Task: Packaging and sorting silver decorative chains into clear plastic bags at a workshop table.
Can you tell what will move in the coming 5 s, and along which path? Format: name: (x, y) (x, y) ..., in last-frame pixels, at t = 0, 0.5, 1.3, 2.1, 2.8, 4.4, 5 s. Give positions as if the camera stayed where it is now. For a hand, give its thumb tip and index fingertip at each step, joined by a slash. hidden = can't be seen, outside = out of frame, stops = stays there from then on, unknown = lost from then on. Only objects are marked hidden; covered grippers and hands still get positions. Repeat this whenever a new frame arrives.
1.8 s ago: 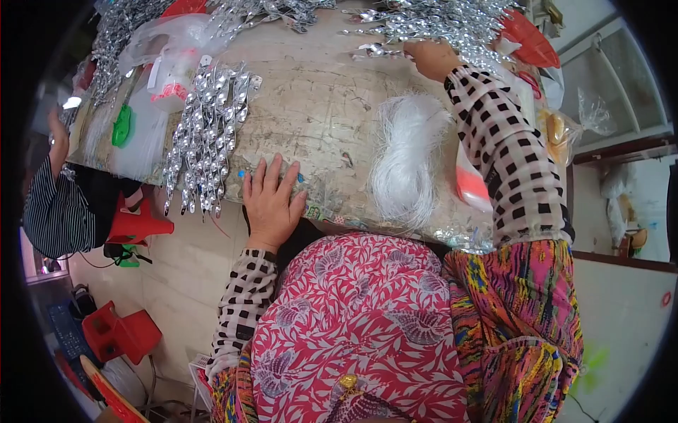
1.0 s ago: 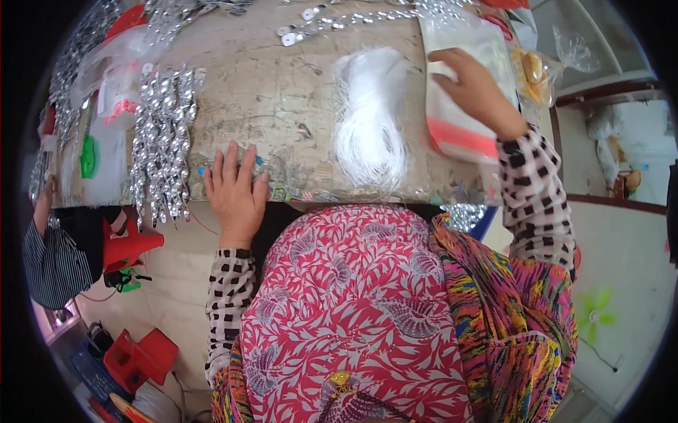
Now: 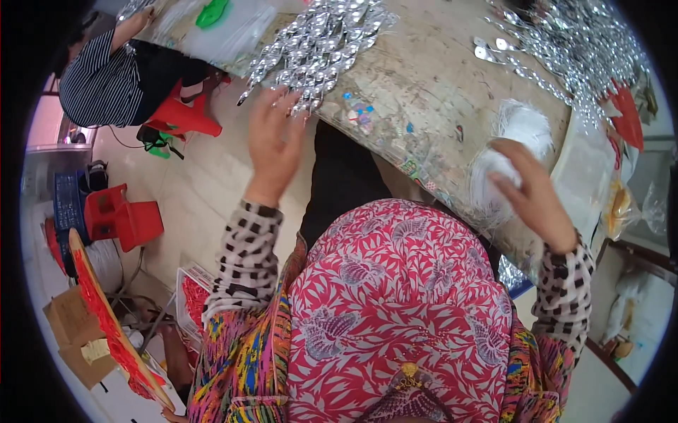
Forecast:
bunch of twisted silver strips: (316, 44) (321, 57) (338, 72) (390, 11) (349, 21) (381, 98) (382, 128)
left hand: (302, 115)/(299, 94) (281, 31)/(274, 27) (318, 28)/(334, 52) (400, 39)/outside (407, 96)/(411, 81) (396, 111)/(409, 118) (399, 151)/(410, 154)
right hand: (498, 177)/(497, 144) (341, 79)/(341, 86) (321, 53)/(316, 57) (372, 58)/(402, 4) (382, 86)/(417, 24) (366, 123)/(384, 112) (367, 168)/(395, 127)

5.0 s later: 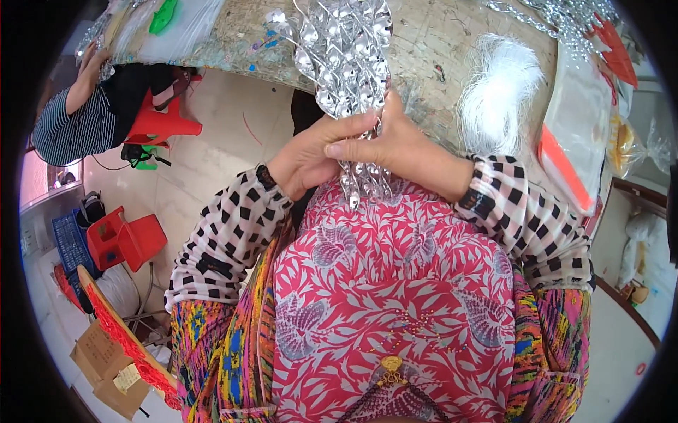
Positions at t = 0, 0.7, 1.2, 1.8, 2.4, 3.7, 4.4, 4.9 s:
bunch of twisted silver strips: (353, 90) (372, 86) (372, 86) (376, 104) (382, 103) (376, 94) (382, 101) (394, 85)
left hand: (372, 118)/(389, 118) (396, 132)/(401, 114) (399, 139)/(403, 123) (405, 150)/(384, 112) (406, 152)/(377, 112) (393, 159)/(391, 114) (397, 163)/(394, 117) (406, 163)/(409, 142)
right hand: (333, 148)/(364, 86) (358, 101)/(356, 107) (350, 111)/(345, 103) (363, 115)/(354, 112) (370, 108)/(364, 109) (371, 97)/(359, 101) (431, 137)/(415, 103) (389, 146)/(347, 144)

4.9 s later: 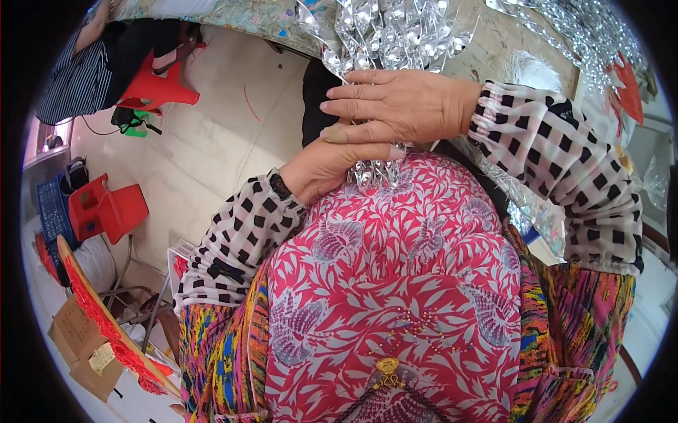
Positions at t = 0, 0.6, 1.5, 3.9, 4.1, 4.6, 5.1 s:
bunch of twisted silver strips: (381, 66) (395, 56) (425, 50) (600, 270) (605, 270) (615, 287) (596, 279)
left hand: (398, 147)/(401, 126) (408, 150)/(408, 130) (417, 158)/(413, 137) (635, 188)/(633, 183) (641, 193)/(641, 189) unknown
right hand: (381, 131)/(335, 129) (382, 126)/(350, 122) (396, 122)/(372, 112) (601, 275)/(599, 248) (604, 278)/(603, 251) (614, 295)/(614, 268) (592, 290)/(591, 251)

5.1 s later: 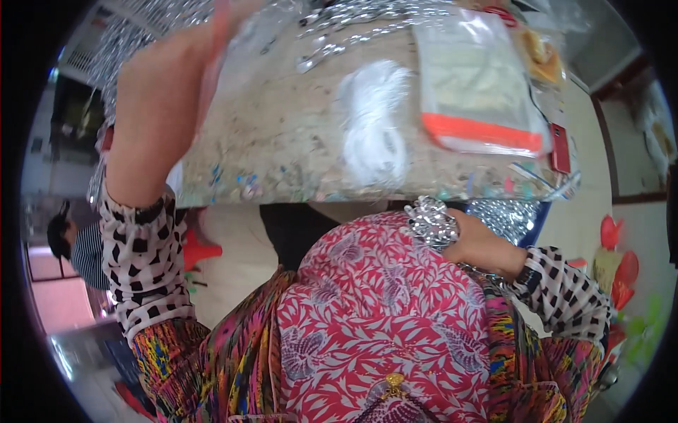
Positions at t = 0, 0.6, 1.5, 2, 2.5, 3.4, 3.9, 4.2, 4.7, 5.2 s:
bunch of twisted silver strips: (456, 245) (417, 275) (263, 253) (271, 253) (280, 248) (293, 246) (271, 234) (277, 253) (258, 249) (255, 246)
clear plastic bag with red seal strip: (249, 48) (300, 188) (234, 215) (228, 219) (225, 219) (225, 212) (252, 204) (243, 225) (231, 224) (225, 224)
left hand: (220, 42)/(256, 5) (316, 208)/(313, 197) (249, 219)/(257, 209) (238, 221)/(245, 211) (246, 226)/(245, 210) (249, 228)/(252, 212) (262, 245)/(269, 240) (273, 265)/(283, 267) (258, 257)/(264, 258) (246, 247)/(253, 252)
right hand: (438, 261)/(433, 223) (402, 280)/(384, 252) (253, 256)/(256, 238) (259, 254)/(263, 241) (266, 240)/(268, 233) (257, 222)/(268, 218) (259, 227)/(265, 226) (260, 248)/(265, 246) (240, 241)/(248, 241) (230, 234)/(238, 235)

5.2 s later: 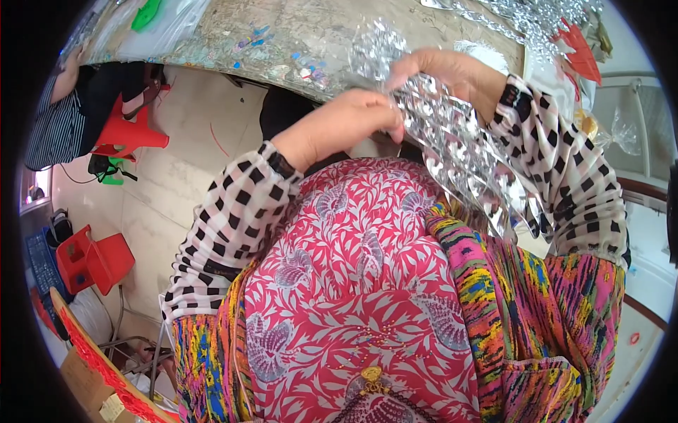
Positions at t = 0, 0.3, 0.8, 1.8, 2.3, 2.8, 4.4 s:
bunch of twisted silver strips: (443, 129) (419, 94) (374, 112) (367, 108) (365, 109) (366, 117) hidden
clear plastic bag with red seal strip: (371, 58) (384, 40) (362, 50) (363, 83) (365, 85) (364, 97) hidden
left hand: (396, 119)/(396, 134) (338, 27)/(338, 42) (319, 62)/(319, 73) (320, 92)/(346, 88) (321, 94)/(344, 92) (312, 107)/(335, 106) unknown
right hand: (389, 79)/(385, 90) (347, 1)/(340, 35) (364, 32)/(336, 16) (408, 77)/(375, 82) (433, 98)/(439, 94) (431, 110)/(425, 116) unknown

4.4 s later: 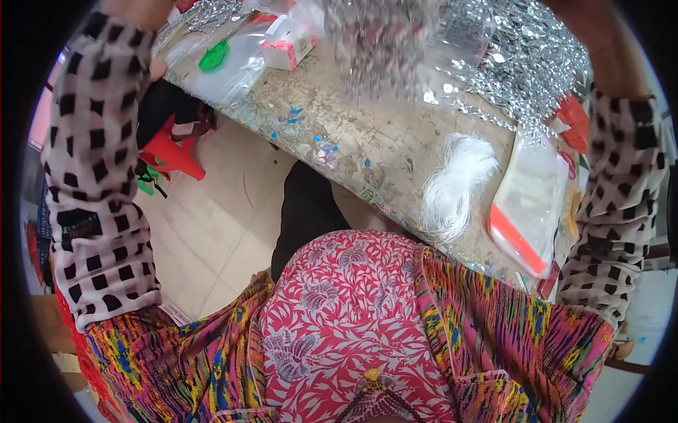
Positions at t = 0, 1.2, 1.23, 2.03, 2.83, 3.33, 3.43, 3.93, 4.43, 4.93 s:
bunch of twisted silver strips: (381, 37) (325, 2) (323, 8) (327, 20) (356, 15) (362, 34) (342, 32) (311, 66) (317, 54) (345, 61)
clear plastic bag with red seal strip: (403, 37) outside outside (343, 34) (364, 30) (381, 31) (361, 29) (315, 48) (318, 38) (342, 47)

